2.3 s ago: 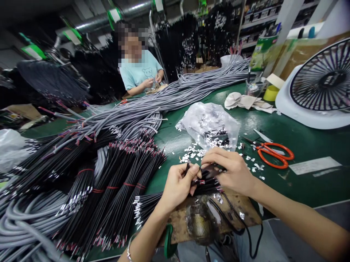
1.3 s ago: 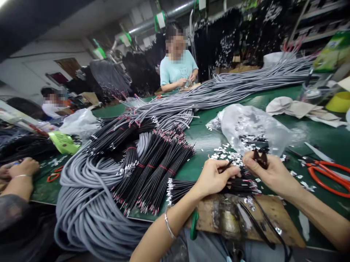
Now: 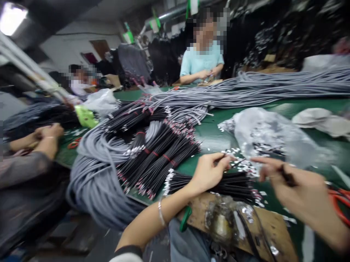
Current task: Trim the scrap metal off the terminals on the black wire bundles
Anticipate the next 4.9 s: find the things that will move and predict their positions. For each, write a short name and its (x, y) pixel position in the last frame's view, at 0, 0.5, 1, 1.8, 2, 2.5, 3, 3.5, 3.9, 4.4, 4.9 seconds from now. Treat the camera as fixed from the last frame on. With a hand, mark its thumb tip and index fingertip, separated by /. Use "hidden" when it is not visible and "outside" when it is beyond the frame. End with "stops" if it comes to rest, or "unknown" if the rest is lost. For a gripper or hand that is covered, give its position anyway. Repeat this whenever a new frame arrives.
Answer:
black thread snips: (279, 164) (264, 177) (263, 179) (267, 181) (263, 179) (272, 173) (267, 179) (275, 176) (274, 182) (278, 165) (275, 161)
black wire bundle with red band: (211, 185) (214, 184) (213, 185) (215, 186) (214, 186) (216, 184) (214, 184) (216, 184) (214, 185) (214, 184) (214, 176)
left hand: (232, 157)/(236, 162) (239, 168)/(236, 166) (242, 173)/(237, 169) (246, 178)/(240, 178) (247, 178)/(242, 185) (244, 169)/(242, 167) (243, 172)/(237, 170) (248, 174)/(242, 180) (248, 180)/(240, 176) (245, 178)/(244, 181) (230, 181)/(222, 178)

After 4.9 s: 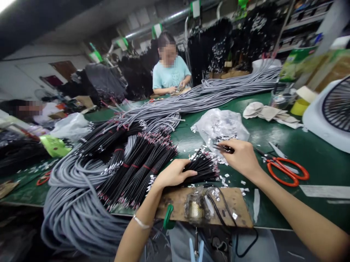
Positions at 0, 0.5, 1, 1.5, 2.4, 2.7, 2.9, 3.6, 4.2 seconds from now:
black thread snips: (224, 148) (220, 148) (218, 151) (216, 153) (235, 134) (236, 134) (235, 136) (241, 139) (247, 130)
black wire bundle with red band: (185, 172) (175, 163) (134, 167) (142, 180) stops
clear plastic bag of metal scraps: (221, 128) (221, 128) (221, 128) (221, 128) (221, 122) (227, 123) (227, 123) (223, 131) (222, 130)
pile of silver metal scraps: (205, 152) (205, 152) (205, 152) (205, 152) (216, 157) (221, 154) (224, 161) (216, 165) (230, 143)
left hand: (197, 173)/(192, 172) (182, 174)/(183, 170) (122, 166)/(125, 160) (192, 186)/(192, 168) (220, 180)/(212, 149) (236, 159)/(231, 143) (235, 171)/(239, 160) (227, 174)/(218, 171) (236, 142)/(226, 145)
right hand: (222, 148)/(215, 144) (221, 149)/(214, 146) (219, 153)/(211, 151) (218, 154)/(212, 152) (235, 136)/(231, 136) (236, 135)/(231, 135) (235, 137)/(230, 136) (232, 136)/(228, 140) (253, 133)/(251, 132)

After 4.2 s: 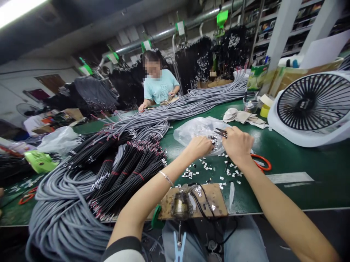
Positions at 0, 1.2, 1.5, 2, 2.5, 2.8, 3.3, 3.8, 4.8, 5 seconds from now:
black thread snips: (221, 133) (203, 151) (207, 149) (197, 158) (198, 158) (198, 160) (196, 160) (196, 161) (199, 154) (203, 152)
black wire bundle with red band: (131, 186) (169, 171) (169, 173) (167, 163) (167, 163) (165, 162) (160, 161) (162, 165) (168, 170) (167, 167)
left hand: (213, 144)/(206, 147) (192, 162)/(188, 164) (194, 173)/(191, 170) (184, 158)/(179, 165) (184, 163)/(183, 162) (181, 163)/(178, 160) (175, 159)/(171, 158) (174, 164)/(173, 159) (180, 173)/(182, 169) (181, 169)/(179, 166)
right hand: (225, 135)/(225, 135) (205, 151)/(199, 150) (206, 149)/(199, 146) (187, 158)/(186, 157) (187, 157)/(186, 161) (188, 158)/(185, 159) (186, 159)/(183, 153) (186, 158)/(181, 156) (188, 163)/(191, 167) (189, 156)/(188, 159)

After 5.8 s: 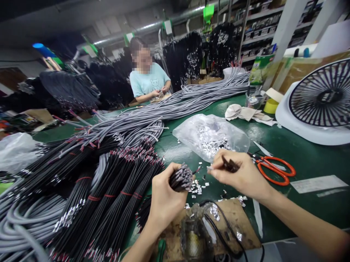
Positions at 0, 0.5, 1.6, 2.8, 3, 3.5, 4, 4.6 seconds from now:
black thread snips: (230, 165) (216, 177) (217, 181) (214, 177) (213, 178) (211, 182) (217, 190) (210, 180)
left hand: (189, 181)/(186, 179) (198, 186)/(193, 184) (193, 184)/(187, 193) (182, 186)/(179, 190) (182, 186)/(181, 191) (184, 186)/(179, 193) (192, 188)/(185, 197) (185, 187)/(182, 189)
right hand: (210, 169)/(211, 178) (200, 179)/(197, 181) (200, 180)/(191, 175) (203, 179)/(199, 168) (205, 178)/(200, 167) (204, 179)/(197, 170) (206, 179)/(196, 182) (201, 179)/(197, 182)

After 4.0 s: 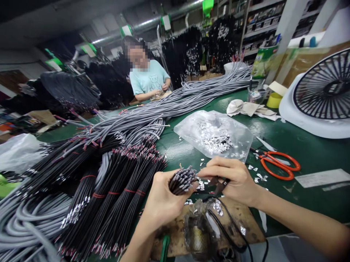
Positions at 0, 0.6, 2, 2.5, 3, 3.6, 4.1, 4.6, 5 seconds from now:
black thread snips: (220, 185) (213, 175) (216, 171) (217, 182) (217, 193) (221, 173) (224, 180) (223, 181) (216, 175)
black wire bundle with red band: (174, 189) (176, 186) (181, 181) (172, 180) (173, 181) (177, 186) (174, 185) (173, 183) (171, 184)
left hand: (195, 184)/(188, 193) (188, 183)/(185, 185) (200, 183)/(199, 180) (194, 177)/(184, 179) (195, 175)/(181, 182) (197, 185)/(190, 191) (194, 180)/(183, 187) (192, 177)/(184, 186) (189, 175)/(181, 183)
right hand: (209, 175)/(199, 178) (203, 174)/(200, 178) (202, 173)/(198, 174) (198, 186)/(202, 190) (203, 192)/(205, 198) (201, 173)/(201, 175) (204, 176)/(197, 166) (204, 177)/(194, 167) (202, 174)/(193, 166)

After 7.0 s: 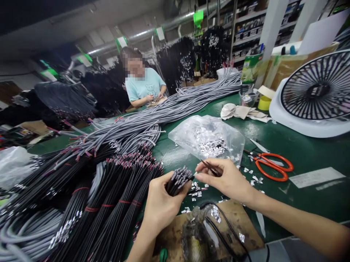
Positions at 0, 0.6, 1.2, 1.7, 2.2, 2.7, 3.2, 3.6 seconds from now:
black thread snips: (211, 168) (212, 173) (211, 180) (213, 177) (213, 181) (213, 177) (210, 170) (220, 158)
black wire bundle with red band: (173, 188) (165, 190) (165, 192) (163, 192) (171, 195) (171, 190) (172, 192) (169, 179)
left hand: (190, 182)/(183, 190) (185, 181)/(178, 183) (187, 182)/(178, 189) (188, 186)/(185, 186) (193, 189)/(188, 191) (192, 185)/(187, 188) (188, 185)/(184, 193) (187, 172)/(182, 182)
right hand: (195, 176)/(195, 174) (196, 178)/(190, 170) (196, 180)/(187, 173) (196, 180)/(189, 172) (197, 179)/(202, 187) (196, 177)/(192, 179) (198, 179)/(198, 184) (206, 157)/(206, 158)

